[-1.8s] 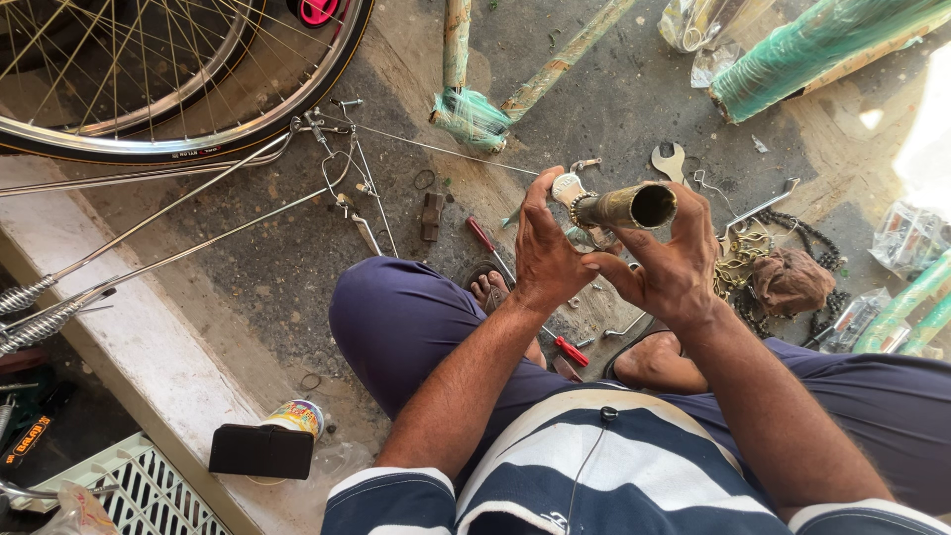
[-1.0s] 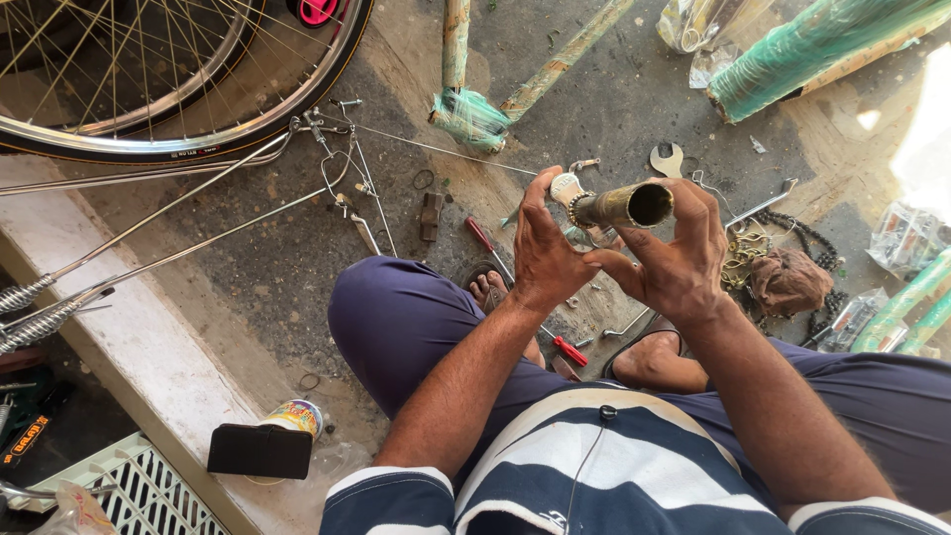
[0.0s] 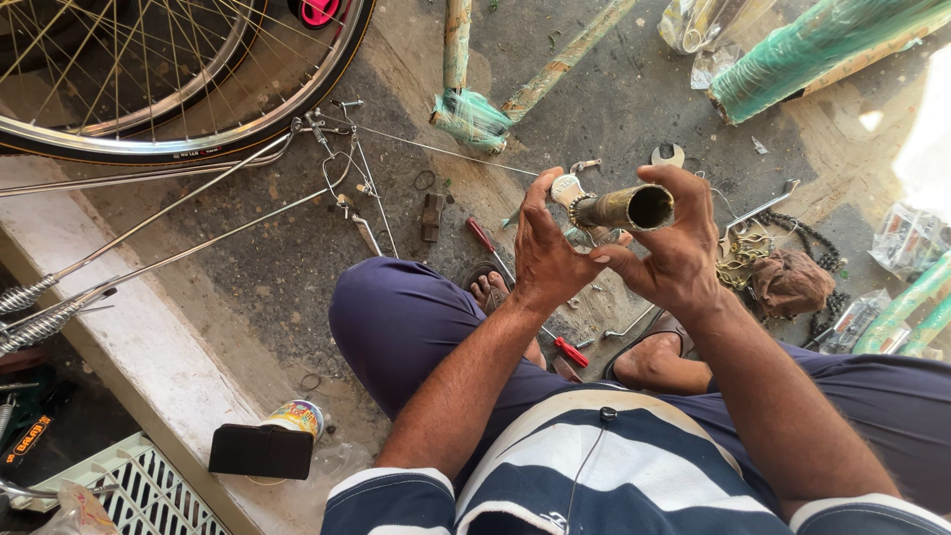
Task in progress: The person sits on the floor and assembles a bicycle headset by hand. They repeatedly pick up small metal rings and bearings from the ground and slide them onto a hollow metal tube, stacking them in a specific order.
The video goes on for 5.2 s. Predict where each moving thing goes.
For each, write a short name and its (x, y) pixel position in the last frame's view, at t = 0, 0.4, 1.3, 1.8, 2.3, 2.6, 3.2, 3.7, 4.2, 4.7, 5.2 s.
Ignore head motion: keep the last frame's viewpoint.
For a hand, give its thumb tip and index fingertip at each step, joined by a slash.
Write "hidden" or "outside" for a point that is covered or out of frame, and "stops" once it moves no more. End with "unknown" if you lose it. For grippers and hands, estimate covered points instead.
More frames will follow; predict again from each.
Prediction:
mint-green bicycle fork with hollow steel tube: (585, 213) (586, 213) (585, 212) (585, 214) (586, 213) (587, 213) (487, 142) (481, 86) (447, 75) (457, 76) (507, 133)
left hand: (630, 244)/(554, 177) (624, 241)/(554, 178) (627, 244)/(553, 176) (631, 245)/(555, 178) (631, 245)/(556, 177) (627, 244)/(557, 174) (537, 170)/(504, 143) (520, 103)/(503, 89) (487, 82)/(475, 76) (495, 93)/(479, 74) (542, 143)/(506, 102)
right hand: (596, 264)/(616, 215) (591, 267)/(609, 220) (597, 272)/(610, 218) (600, 268)/(615, 215) (603, 263)/(615, 210) (625, 236)/(640, 203) (613, 253)/(625, 249) (598, 206)/(591, 203) (571, 178)/(563, 179) (574, 182)/(570, 169) (588, 159)/(606, 145)

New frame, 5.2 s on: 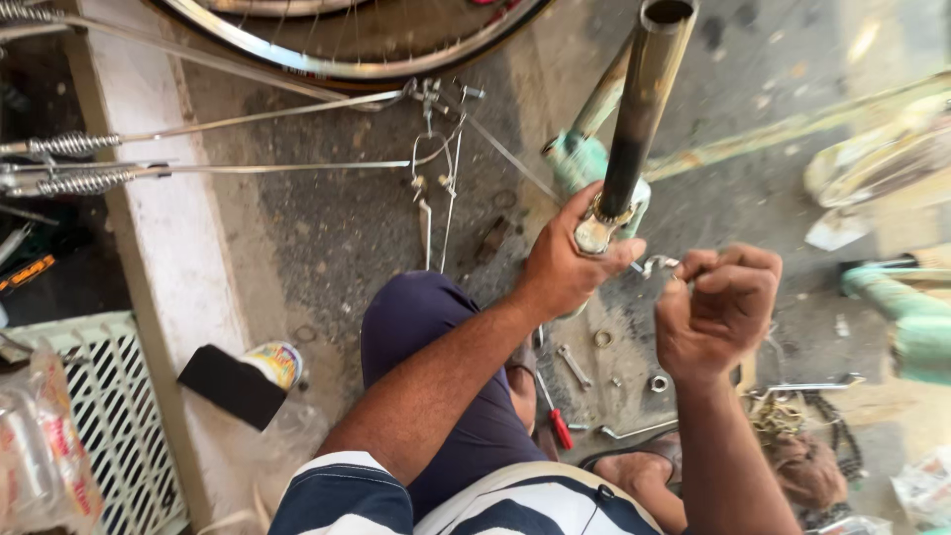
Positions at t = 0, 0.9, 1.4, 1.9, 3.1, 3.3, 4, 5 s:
mint-green bicycle fork with hollow steel tube: (611, 217) (619, 231) (627, 232) (632, 240) (632, 239) (632, 240) (634, 242) (617, 244)
left hand: (640, 247)/(624, 188) (638, 261)/(610, 191) (621, 267)/(631, 195) (611, 239)/(633, 198) (624, 247)/(637, 197) (621, 247)/(637, 201) (626, 262)/(636, 202) (623, 282)/(625, 210)
right hand: (672, 281)/(699, 282) (631, 250)/(646, 265) (641, 250)/(656, 243) (638, 250)/(662, 245) (647, 260)/(637, 253) (648, 261)/(644, 250) (649, 272)/(636, 257) (644, 292)/(657, 283)

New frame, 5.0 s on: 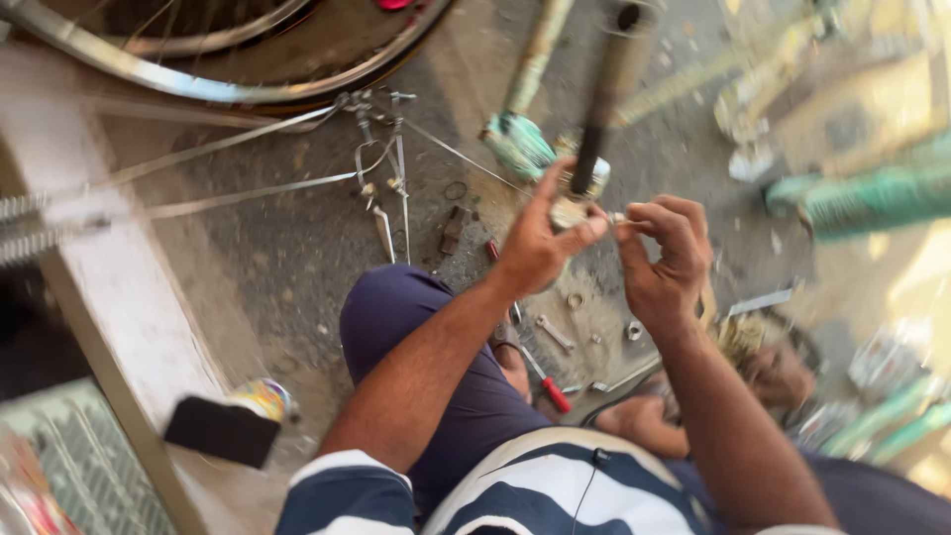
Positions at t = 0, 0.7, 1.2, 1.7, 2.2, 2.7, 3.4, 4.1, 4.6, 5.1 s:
mint-green bicycle fork with hollow steel tube: (578, 193) (508, 139) (501, 109) (477, 84) (548, 22) (385, 18) (399, 34) (368, 89) (383, 78) (407, 50)
brown cloth rag: (779, 372) (779, 372) (785, 336) (866, 354) (798, 332) (777, 327) (803, 370) stops
bent steel rod: (627, 376) (627, 376) (627, 376) (627, 376) (627, 376) (627, 376) (611, 345) (614, 327) (632, 336) (632, 336)
silver headset nut: (633, 330) (633, 330) (633, 330) (633, 330) (633, 330) (633, 330) (633, 330) (598, 313) (616, 307) (616, 307)
bunch of brass-coloured clips: (739, 339) (739, 339) (739, 339) (739, 339) (739, 339) (739, 339) (739, 339) (739, 339) (739, 339) (731, 312)
left hand: (594, 225)/(576, 160) (531, 155)/(526, 141) (517, 132)/(516, 122) (500, 100)/(494, 94) (558, 45)/(551, 50) (371, 2)/(364, 27) (402, 30)/(394, 64) (324, 86)/(314, 118) (334, 72)/(323, 101) (411, 68)/(406, 93)
right hand: (615, 229)/(625, 216) (681, 328)/(695, 304) (718, 343)/(726, 340) (796, 350)/(805, 351) (742, 336)/(746, 334) (740, 329)/(740, 326) (581, 345)/(580, 347) (580, 308)/(589, 275) (618, 289)/(617, 280) (634, 337)/(646, 323)

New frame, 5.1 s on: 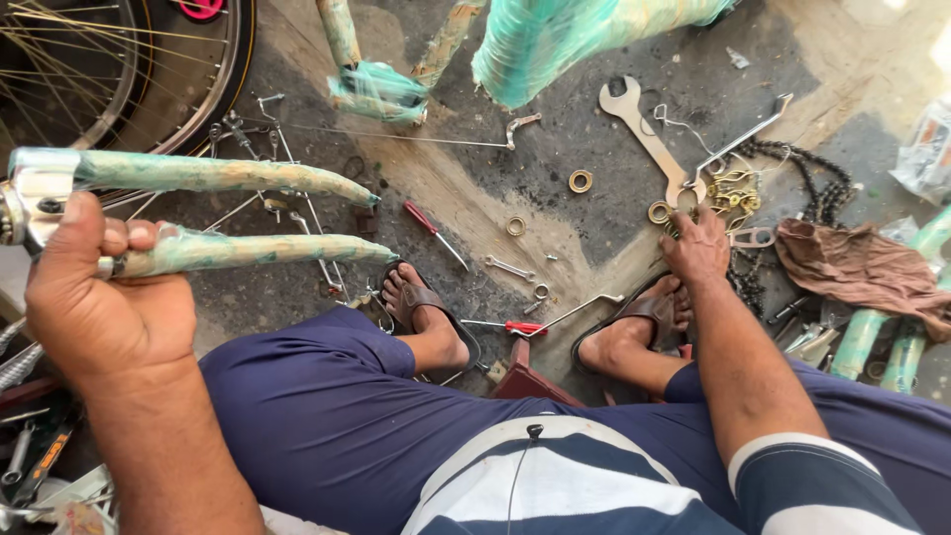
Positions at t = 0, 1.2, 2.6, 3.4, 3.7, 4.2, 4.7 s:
mint-green bicycle fork with hollow steel tube: (45, 208) (91, 224) (71, 200) (105, 170) (257, 181) (434, 251) (462, 277)
bunch of brass-coloured clips: (731, 193) (721, 159) (757, 183) stops
left hand: (73, 215)/(85, 244) (53, 263)/(70, 288) (90, 205)/(96, 238) (167, 182)/(138, 178) (311, 223)/(278, 187) (462, 290)/(453, 224) (482, 322)/(478, 277)
right hand: (661, 238)/(672, 214) (682, 220)/(712, 181) (644, 177)/(640, 163) (684, 179)/(716, 175) (582, 223)/(584, 188) (526, 294)/(513, 349) (500, 259)/(518, 324)

